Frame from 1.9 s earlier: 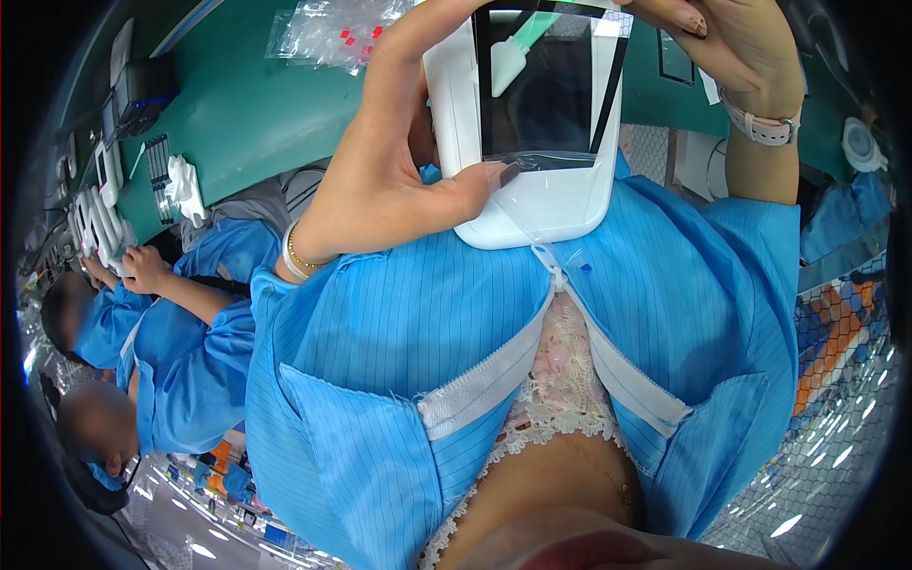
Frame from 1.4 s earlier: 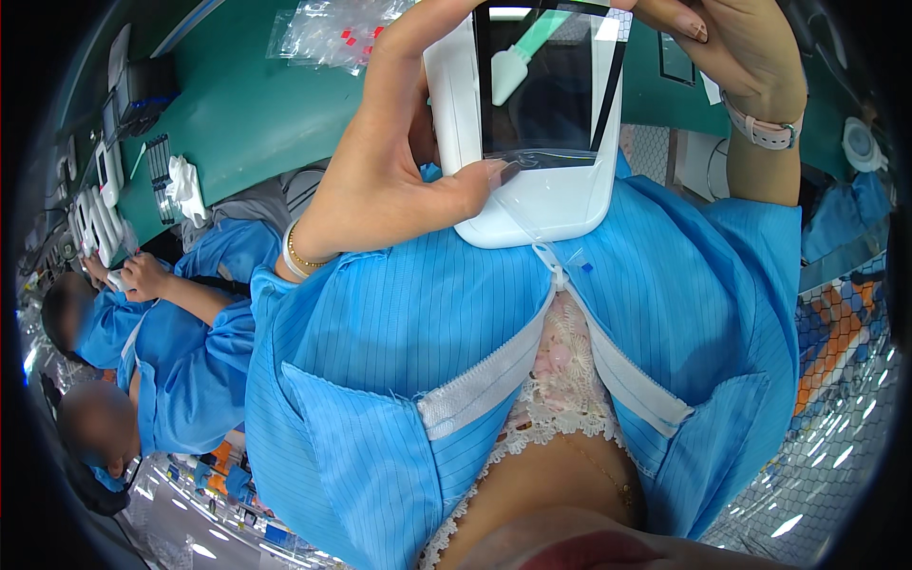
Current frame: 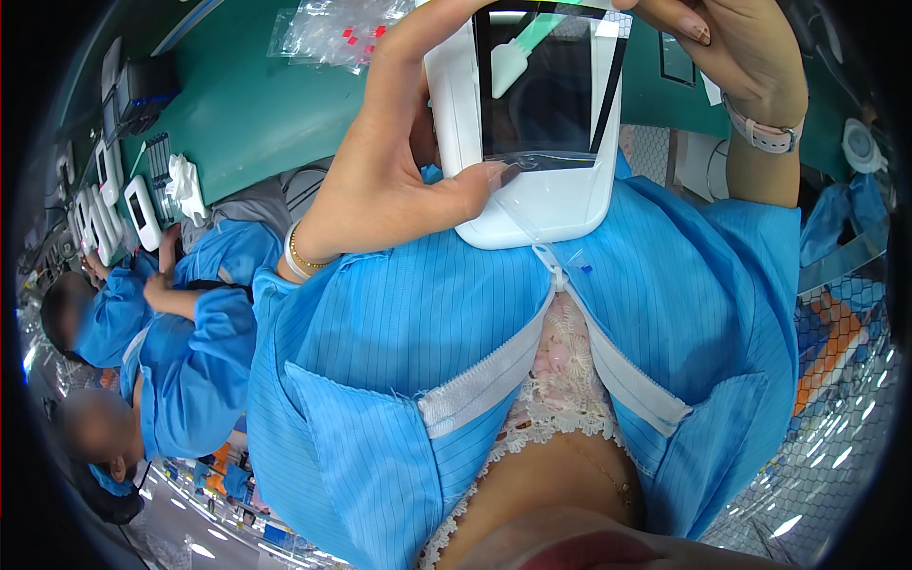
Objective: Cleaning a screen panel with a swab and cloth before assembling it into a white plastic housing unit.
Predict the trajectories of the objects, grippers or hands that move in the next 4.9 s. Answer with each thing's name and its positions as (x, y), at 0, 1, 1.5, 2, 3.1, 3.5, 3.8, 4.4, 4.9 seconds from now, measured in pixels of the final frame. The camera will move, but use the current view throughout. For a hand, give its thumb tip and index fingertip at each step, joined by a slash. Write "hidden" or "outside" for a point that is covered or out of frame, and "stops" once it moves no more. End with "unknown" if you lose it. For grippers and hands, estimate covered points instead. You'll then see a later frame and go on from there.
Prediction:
white housing with screen and clear film: (527, 107) (532, 99) (534, 94) hidden (527, 104) (569, 102) (601, 125) (543, 93) (540, 85)
green cleaning swab with white tip: (542, 26) (536, 14) (532, 10) (552, 18) (534, 20) (571, 6) (621, 30) (580, 3) outside

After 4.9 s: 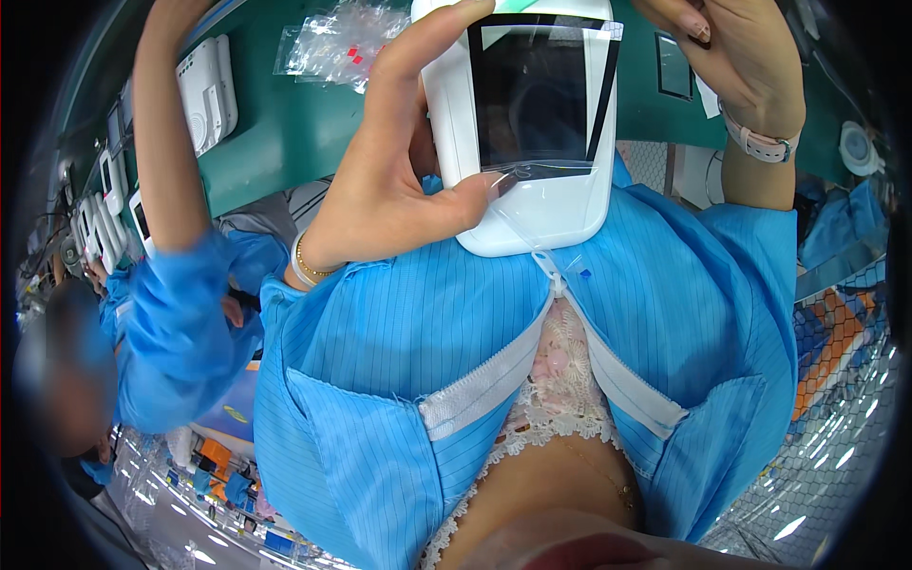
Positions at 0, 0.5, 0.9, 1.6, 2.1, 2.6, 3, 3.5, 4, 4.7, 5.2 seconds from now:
white housing with screen and clear film: (523, 111) (523, 108) (540, 115) (538, 111) (536, 108) (532, 111) (529, 107) (527, 110) (541, 112) (501, 16) outside
green cleaning swab with white tip: (519, 4) (707, 27) (802, 74) (744, 48) (749, 49) (755, 34) (744, 61) (708, 79) (761, 85) (736, 58) (720, 43)
left hand: (482, 178)/outside (477, 179)/(432, 8) (501, 203)/outside unknown

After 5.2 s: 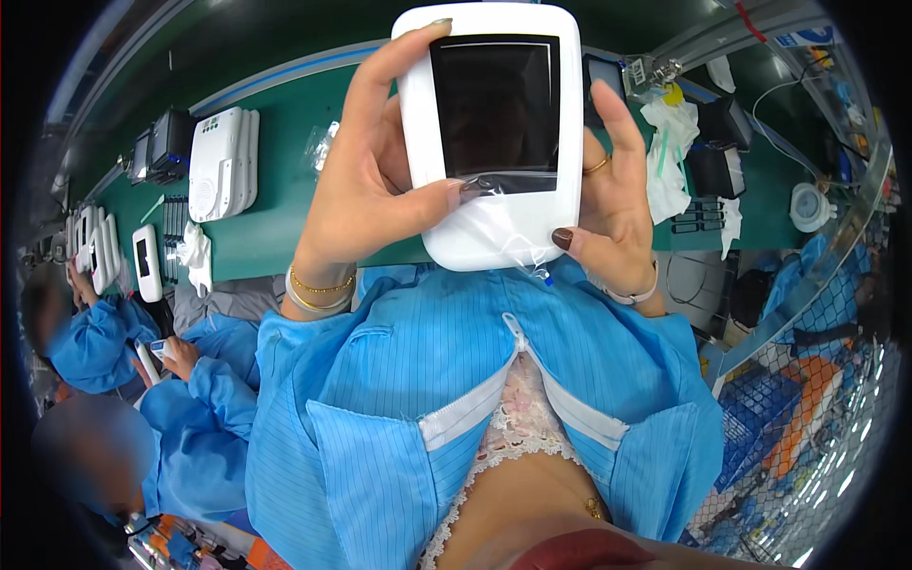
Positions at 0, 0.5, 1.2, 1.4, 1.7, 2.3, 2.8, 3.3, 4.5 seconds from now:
white housing with screen and clear film: (493, 134) (501, 133) (509, 170) (529, 210) (529, 215) (516, 210) (512, 216) (533, 227) (521, 241)
green cleaning swab with white tip: (661, 157) (661, 157) (661, 157) (661, 157) (669, 139) (726, 97) (703, 90) (695, 184) (541, 136)
left hand: (458, 196)/(426, 26) (465, 196)/(446, 26) (471, 228)/(467, 80) (478, 255)/(496, 120) (480, 263)/(503, 128) (468, 264)/(486, 132) (469, 266)/(485, 133) (488, 278)/(517, 145) (481, 295)/(500, 162)
right hand: (557, 234)/(605, 82) (543, 212)/(591, 76) (616, 189)/(617, 129) (681, 180)/(678, 166) (666, 157)/(661, 144) (721, 95)/(714, 81) (704, 88)/(692, 85) (693, 175)/(687, 174) (588, 68)/(564, 76)

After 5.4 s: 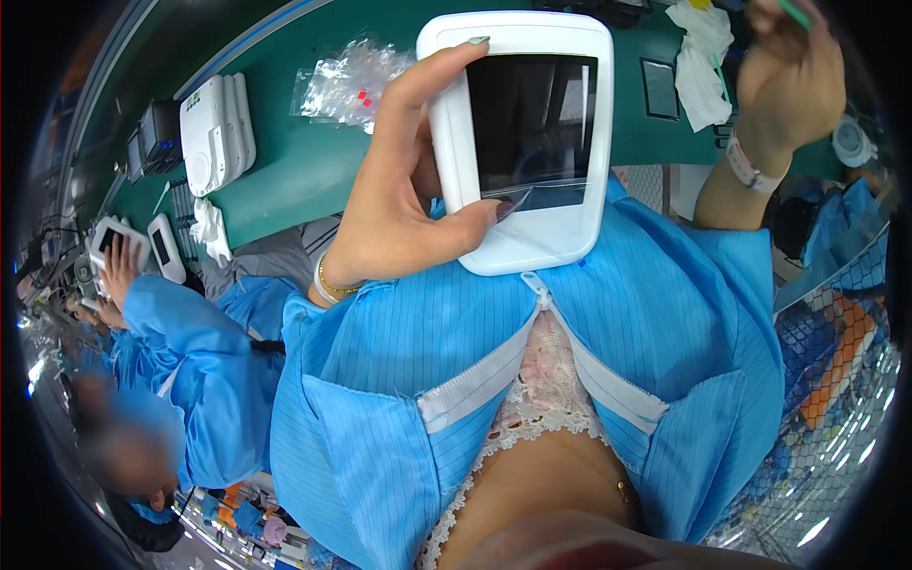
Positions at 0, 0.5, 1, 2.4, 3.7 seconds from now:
white housing with screen and clear film: (523, 140) (540, 138) (528, 134) (531, 117) outside
green cleaning swab with white tip: (791, 11) (737, 49) (720, 67) (683, 86) (683, 86)
left hand: (488, 210)/(474, 44) (499, 199)/(500, 35) (490, 199)/(474, 26) (494, 118)/(474, 16) outside

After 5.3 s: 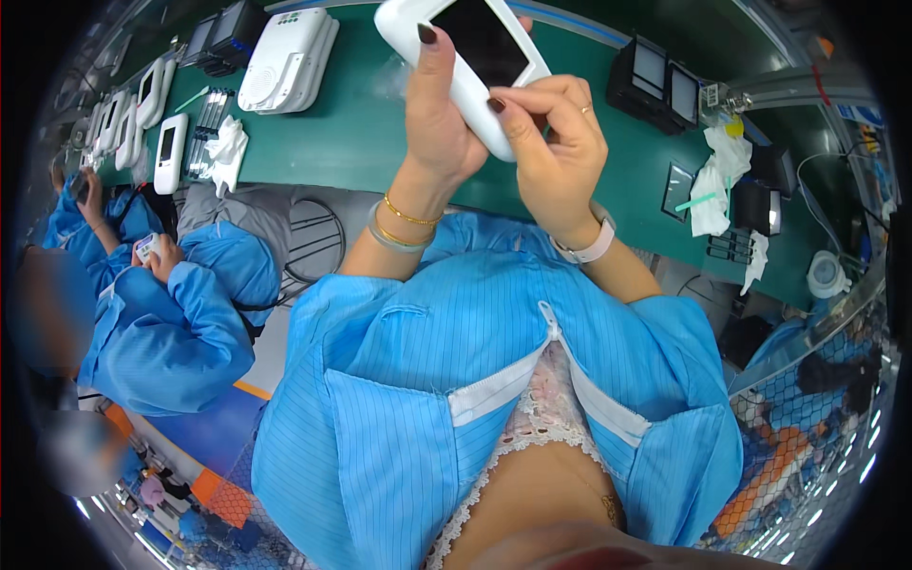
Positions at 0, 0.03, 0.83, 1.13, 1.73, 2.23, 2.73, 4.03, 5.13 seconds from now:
white housing with screen: (470, 57) (470, 59) (362, 186) (325, 193) (277, 174) (290, 174) (493, 163) (628, 164) (621, 141)
white housing with screen: outside outside outside outside outside (358, 52) (355, 144) (372, 129) (372, 129)
left hand: (399, 35)/(488, 4) (403, 38)/(485, 9) (282, 181)/(391, 124) (263, 197)/(363, 134) (228, 205)/(333, 122) (202, 169)/(320, 65) (354, 90)/(496, 60) (496, 53)/(582, 48) (531, 31)/(609, 61)
right hand: (492, 119)/(493, 99) (494, 116)/(494, 102) (489, 113)/(486, 95) outside outside (448, 43)/(410, 49) (555, 134)/(540, 122) (672, 191)/(658, 172) (732, 230)/(734, 226)

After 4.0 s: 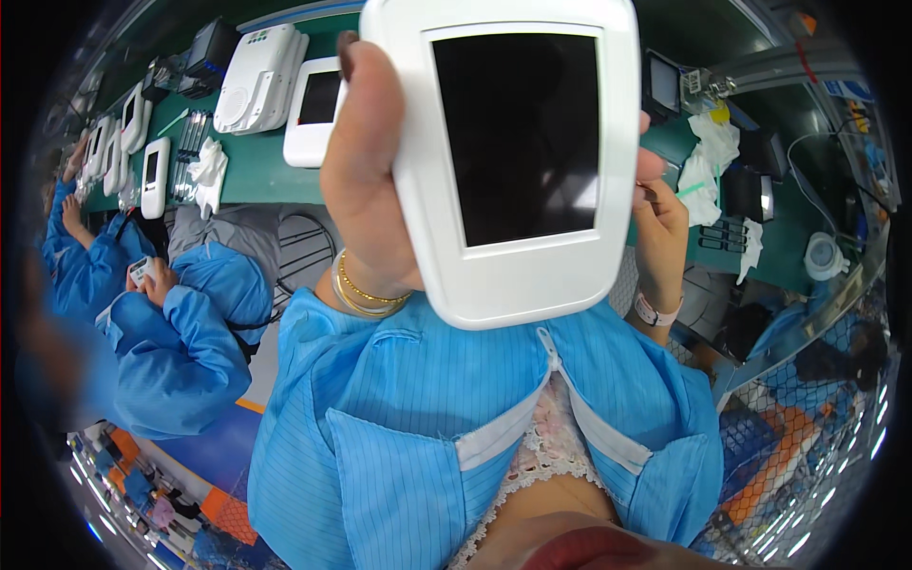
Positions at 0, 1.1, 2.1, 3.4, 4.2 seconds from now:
white housing with screen: (510, 150) (483, 120) (469, 125) (450, 145) (459, 168)
white cleaning cloth: (700, 192) (700, 192) (700, 192) (560, 220) (554, 294)
left hand: (348, 70)/(451, 39) (406, 37)/(526, 49) (339, 59)/(517, 40) (346, 95)/(497, 37) (289, 89)/(504, 29)
right hand: (632, 183)/(616, 165) (719, 222)/(722, 218) (709, 193)/(715, 167) (545, 237)/(535, 208) (522, 313)/(511, 292)

